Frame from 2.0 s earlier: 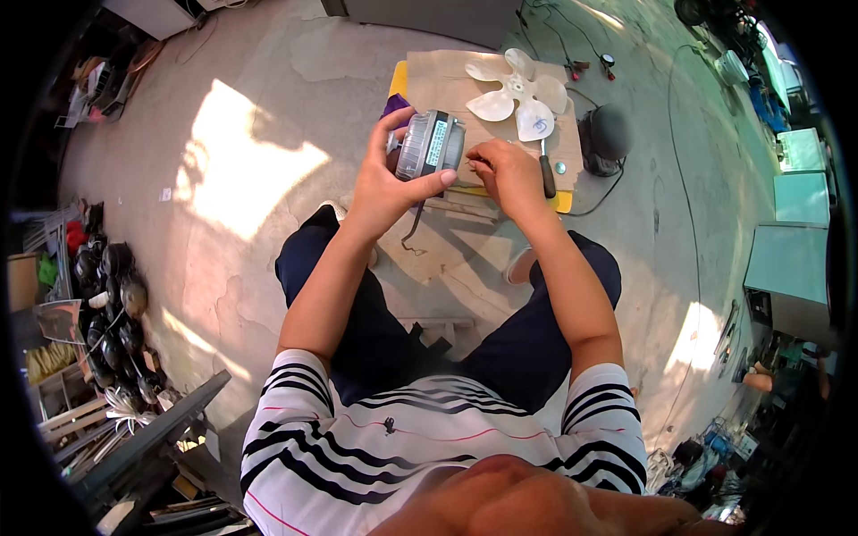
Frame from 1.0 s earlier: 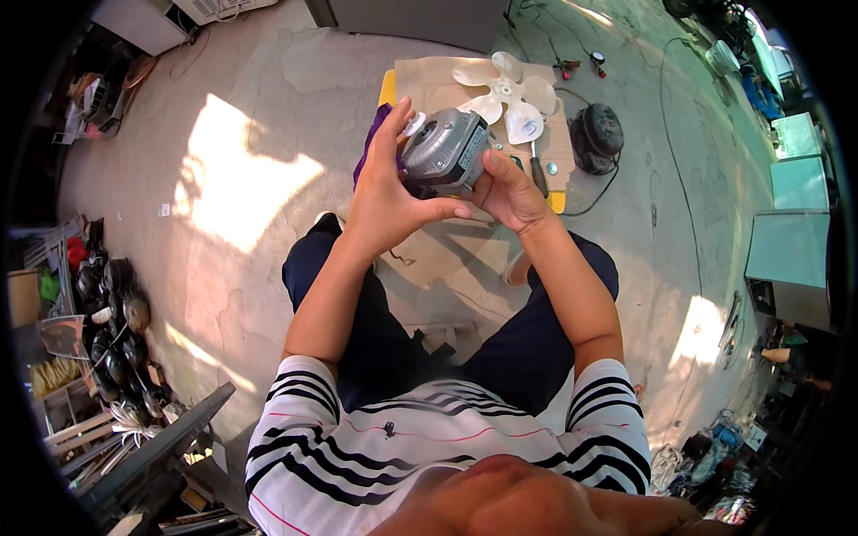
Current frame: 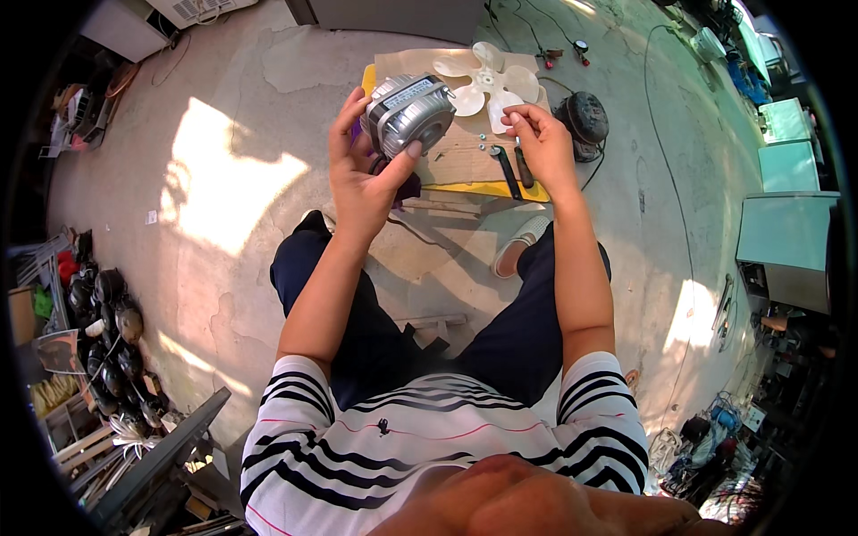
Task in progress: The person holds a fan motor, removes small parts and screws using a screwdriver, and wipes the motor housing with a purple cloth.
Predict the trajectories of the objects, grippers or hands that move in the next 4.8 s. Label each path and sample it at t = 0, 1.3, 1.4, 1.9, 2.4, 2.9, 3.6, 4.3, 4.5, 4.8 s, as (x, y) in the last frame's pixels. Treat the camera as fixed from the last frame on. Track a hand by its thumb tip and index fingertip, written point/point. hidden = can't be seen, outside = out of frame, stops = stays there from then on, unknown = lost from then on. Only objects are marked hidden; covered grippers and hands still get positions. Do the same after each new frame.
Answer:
grey metal fan motor: (409, 115) (418, 121) (416, 124) (392, 130) (392, 135) (400, 138) stops
small metal nut: (507, 117) (437, 143) (432, 145) (415, 149) (414, 158) (421, 165) (419, 164) hidden hidden hidden
left hand: (420, 149)/(365, 96) (428, 159)/(397, 110) (428, 161)/(393, 115) (412, 169)/(371, 128) (412, 173)/(367, 131) (416, 177)/(376, 134) (416, 179)/(375, 134) unknown
right hand: (511, 116)/(504, 112) (437, 155)/(439, 137) (431, 158)/(436, 138) (415, 164)/(419, 147) (410, 174)/(415, 154) (420, 172)/(427, 163) (420, 173)/(427, 163) (404, 199)/(429, 151) (399, 203)/(427, 146) (401, 222)/(419, 163)

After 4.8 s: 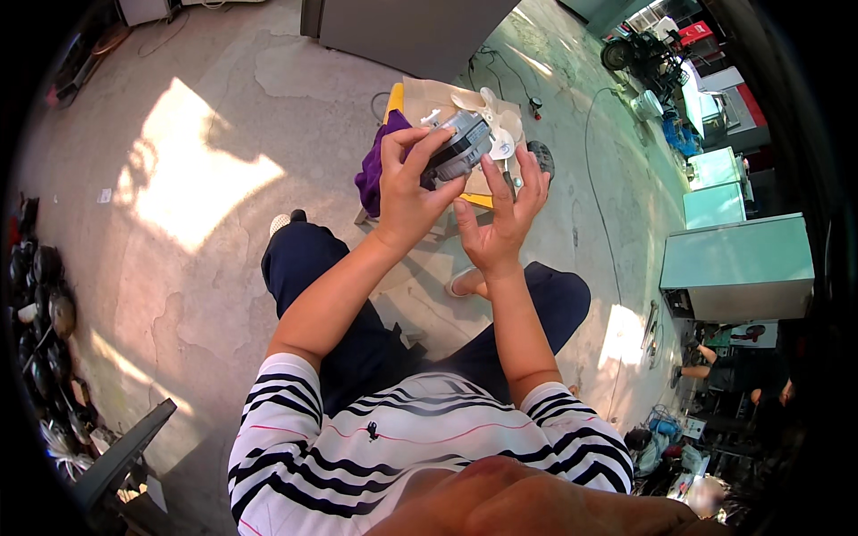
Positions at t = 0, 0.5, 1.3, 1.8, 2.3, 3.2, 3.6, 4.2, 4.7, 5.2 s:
grey metal fan motor: (459, 143) (459, 144) (456, 149) (457, 151) (458, 152) (459, 152) (457, 151) (458, 152) (458, 159) (481, 183)
left hand: (458, 178)/(448, 132) (456, 177)/(447, 131) (457, 179)/(448, 132) (461, 182)/(454, 139) (462, 184)/(455, 139) (462, 186)/(458, 143) (462, 184)/(461, 147) (461, 186)/(462, 149) (454, 188)/(460, 142) (468, 197)/(467, 129)
right hand: (454, 201)/(482, 157) (445, 205)/(462, 164) (467, 186)/(482, 160) (470, 172)/(480, 167) (468, 174)/(481, 168) (467, 177)/(481, 171) (469, 180)/(482, 176) (471, 180)/(481, 176) (472, 193)/(496, 149) (493, 206)/(502, 160)

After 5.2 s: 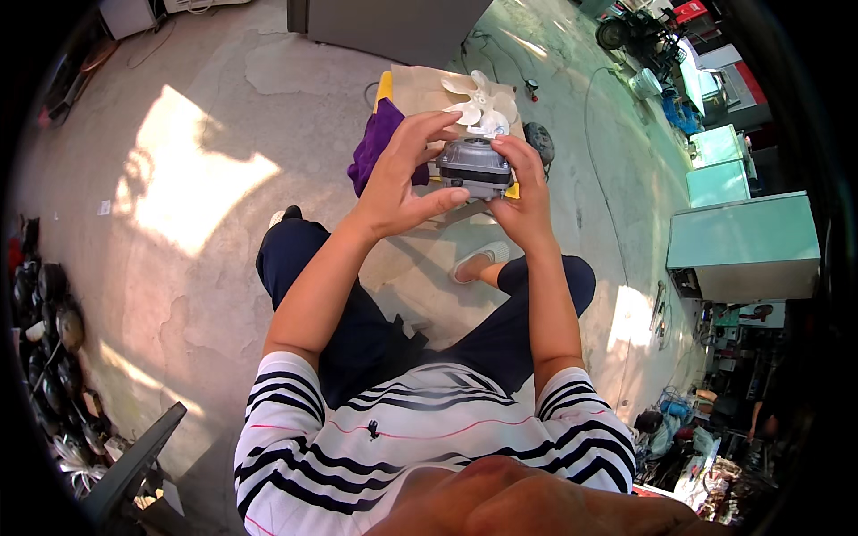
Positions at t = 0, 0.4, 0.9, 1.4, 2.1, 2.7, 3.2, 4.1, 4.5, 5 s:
grey metal fan motor: (473, 166) (499, 169) (443, 120) (396, 92) (413, 113) (425, 134) (427, 135) (423, 137) hidden hidden
small metal nut: hidden hidden hidden (476, 150) (556, 129) (456, 152) stops
left hand: (460, 181)/(455, 112) (473, 208)/(491, 152) (440, 156)/(414, 87) (401, 122)/(360, 69) (423, 141)/(396, 88) (434, 162)/(433, 117) (434, 164)/(441, 121) (433, 164)/(433, 119) unknown
right hand: (489, 190)/(494, 141) (490, 198)/(524, 139) (491, 140)/(506, 82) (478, 151)/(479, 145) (557, 133)/(555, 127) (461, 164)/(463, 153) (455, 163)/(459, 151) stops

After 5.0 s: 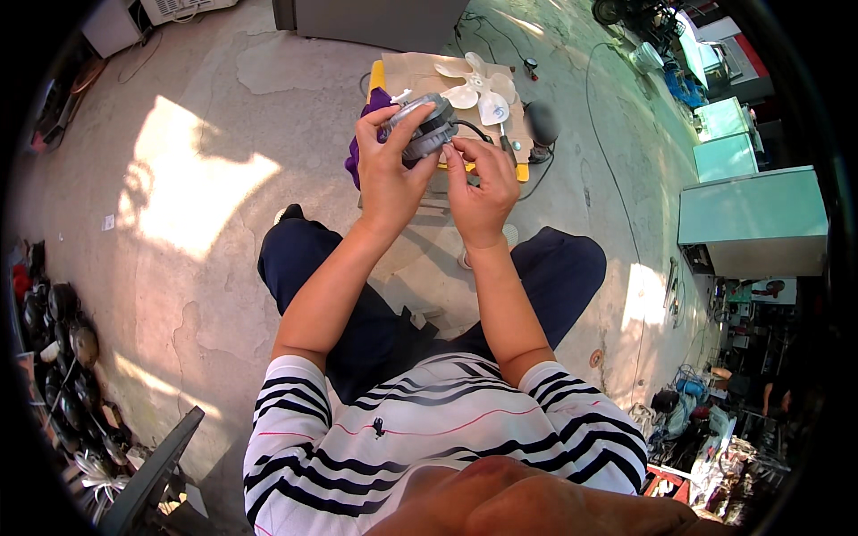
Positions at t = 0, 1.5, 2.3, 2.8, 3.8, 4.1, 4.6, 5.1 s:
grey metal fan motor: hidden (424, 127) (419, 127) (419, 126) (416, 128) (416, 127) (402, 123) (419, 130)
black-handled ratchet wrench: (505, 141) (505, 141) (505, 141) (505, 141) (505, 141) (505, 141) (504, 138) (544, 152)
right hand: (449, 150)/(458, 142) (442, 153)/(457, 134) (429, 172)/(450, 134) (435, 168)/(453, 127) (425, 169)/(449, 128) (430, 164)/(446, 128) (500, 139)/(512, 138) (544, 159)/(551, 156)

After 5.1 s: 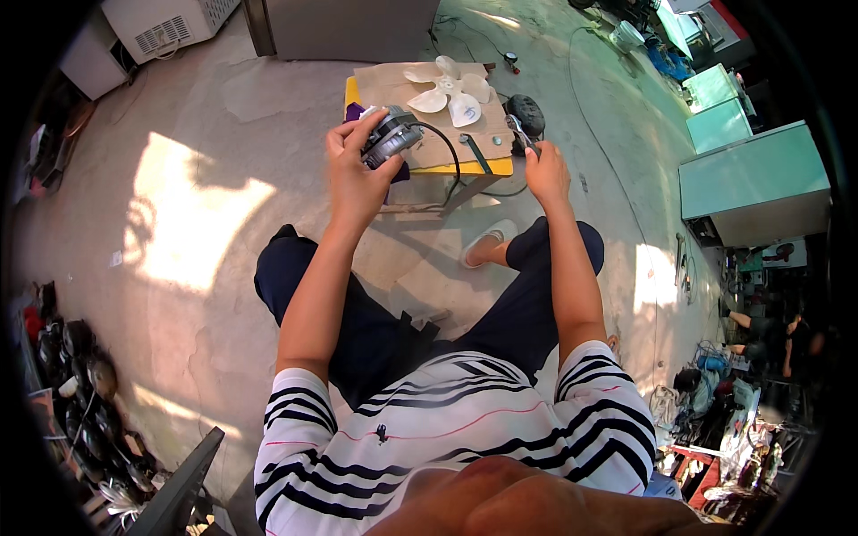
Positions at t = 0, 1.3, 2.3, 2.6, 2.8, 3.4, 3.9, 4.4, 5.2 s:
grey metal fan motor: (390, 137) (439, 148) (440, 145) (440, 143) (441, 142) stops
black-handled ratchet wrench: (524, 141) (471, 129) (486, 152) (480, 163) (484, 163) (503, 152) (501, 159) (481, 170) (499, 158)
left hand: (400, 155)/(384, 113) (418, 158)/(461, 143) (450, 168)/(426, 129) (443, 166)/(425, 138) (449, 167)/(429, 147) (437, 157)/(432, 149) stops
right hand: (525, 148)/(533, 144) (452, 148)/(451, 135) (485, 157)/(477, 139) (482, 180)/(469, 166) (483, 179)/(469, 167) (491, 146)/(488, 157) (490, 155)/(487, 165) (472, 191)/(480, 162) (493, 168)/(485, 169)

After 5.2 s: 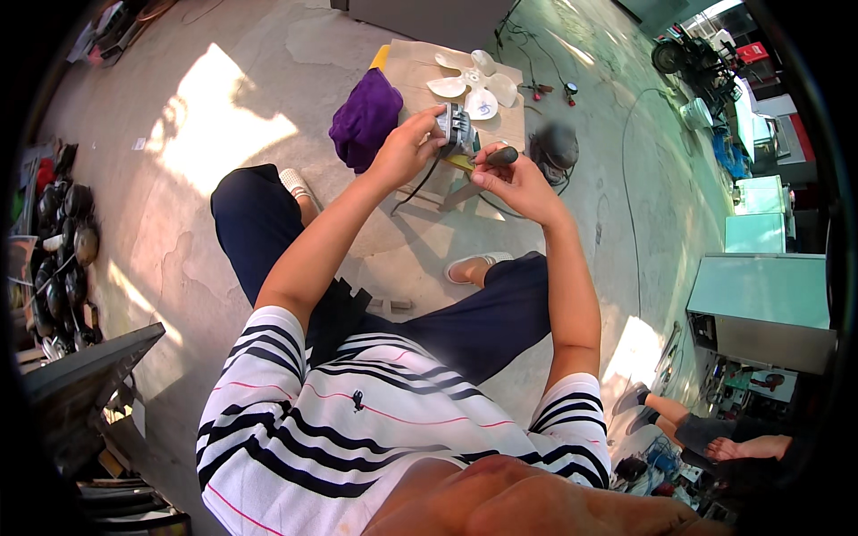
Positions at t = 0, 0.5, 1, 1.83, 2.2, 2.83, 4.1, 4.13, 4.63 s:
black-handled ratchet wrench: (492, 158) (506, 125) (499, 125) (503, 136) (496, 135) (477, 181) (487, 181) (488, 182) (498, 165)
right hand: (483, 167)/(477, 166) (497, 118)/(494, 131) (489, 122)/(492, 132) (493, 133)/(492, 133) (493, 131)/(481, 133) (470, 172)/(480, 152) (479, 169)/(471, 163) (480, 169)/(472, 165) (485, 152)/(484, 163)

